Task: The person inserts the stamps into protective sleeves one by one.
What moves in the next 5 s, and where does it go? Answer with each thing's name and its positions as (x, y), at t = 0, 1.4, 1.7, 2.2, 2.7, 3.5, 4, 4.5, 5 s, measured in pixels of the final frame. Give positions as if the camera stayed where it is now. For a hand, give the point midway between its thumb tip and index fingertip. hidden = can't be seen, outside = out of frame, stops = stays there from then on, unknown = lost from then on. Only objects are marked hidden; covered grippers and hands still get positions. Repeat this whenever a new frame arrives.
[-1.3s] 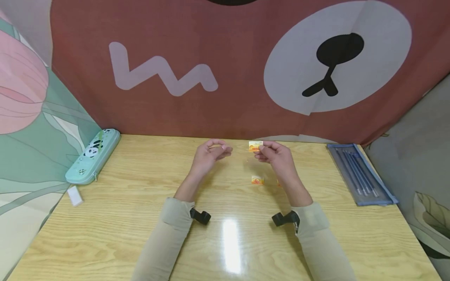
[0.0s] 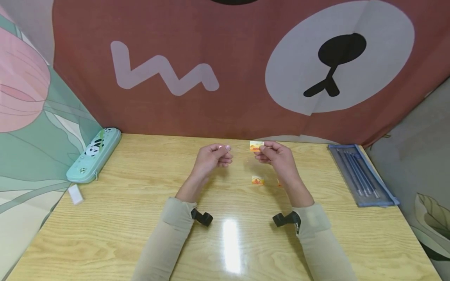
yellow-orange stamp: (257, 146) (257, 147) (256, 147) (255, 147) (252, 146) (251, 146) (248, 149) (248, 151) (248, 153)
clear plastic stamp sleeve: (226, 148) (235, 149) (232, 146) (235, 149) (236, 150) (237, 149) (239, 148) stops
right hand: (262, 146) (262, 146) (262, 146) (261, 146) (259, 147) (257, 148) (255, 150) (254, 152) (254, 154)

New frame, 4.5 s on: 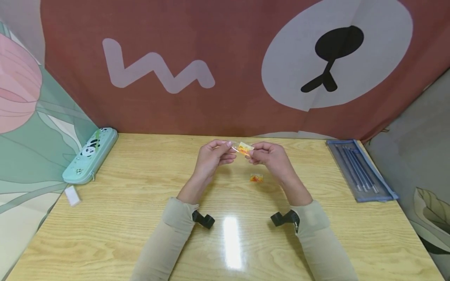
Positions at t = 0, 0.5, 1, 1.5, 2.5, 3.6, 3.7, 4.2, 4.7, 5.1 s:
left hand: (233, 144) (235, 147) (238, 148) (236, 141) (239, 148) (241, 149) (241, 149) (241, 149) (242, 153) (243, 154)

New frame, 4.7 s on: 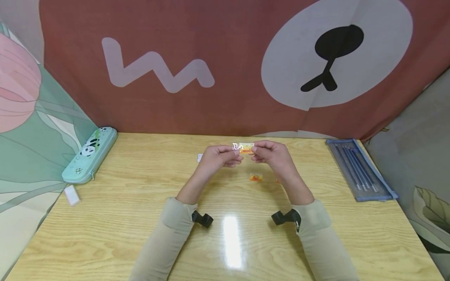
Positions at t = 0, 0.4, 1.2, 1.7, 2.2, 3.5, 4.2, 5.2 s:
yellow-orange stamp: (247, 148) (245, 150) (245, 151) (245, 154) (244, 153) (243, 151) (232, 150) (225, 159)
clear plastic stamp sleeve: (241, 148) (242, 150) (243, 151) (243, 153) (244, 153) (242, 151) (232, 150) (224, 159)
left hand: (242, 152) (243, 153) (243, 154) (244, 155) (245, 155) (241, 152) (231, 150) (225, 158)
right hand: (254, 147) (253, 148) (252, 150) (251, 153) (250, 153) (252, 147) (269, 152) (271, 157)

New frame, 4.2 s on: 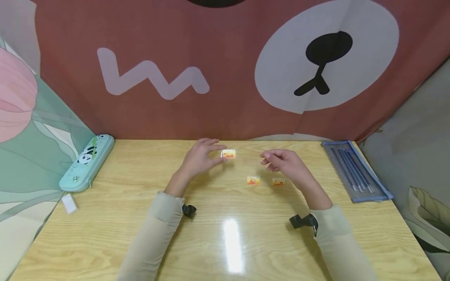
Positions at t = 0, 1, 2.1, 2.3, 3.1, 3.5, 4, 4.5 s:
yellow-orange stamp: (229, 154) (222, 163) hidden hidden hidden hidden hidden hidden
clear plastic stamp sleeve: (228, 154) (221, 163) hidden hidden hidden hidden hidden hidden
yellow stamp with red-orange picture: (253, 180) (253, 180) (253, 180) (253, 180) (253, 180) (253, 181) (253, 180) (259, 164)
left hand: (228, 154) (221, 162) (235, 156) (239, 157) (249, 162) stops
right hand: (265, 155) (267, 161) (269, 168) (268, 171) (259, 182) (259, 183) (261, 181) (265, 167)

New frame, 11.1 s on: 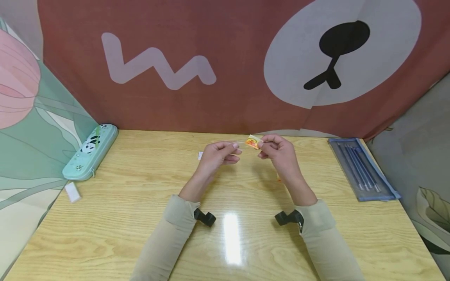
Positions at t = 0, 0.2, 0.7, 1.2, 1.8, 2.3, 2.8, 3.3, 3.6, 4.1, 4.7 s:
left hand: (240, 146) (239, 145) (240, 144) (240, 144) (241, 144) (243, 145) (244, 147) (237, 134) (244, 143) (247, 149) (246, 147)

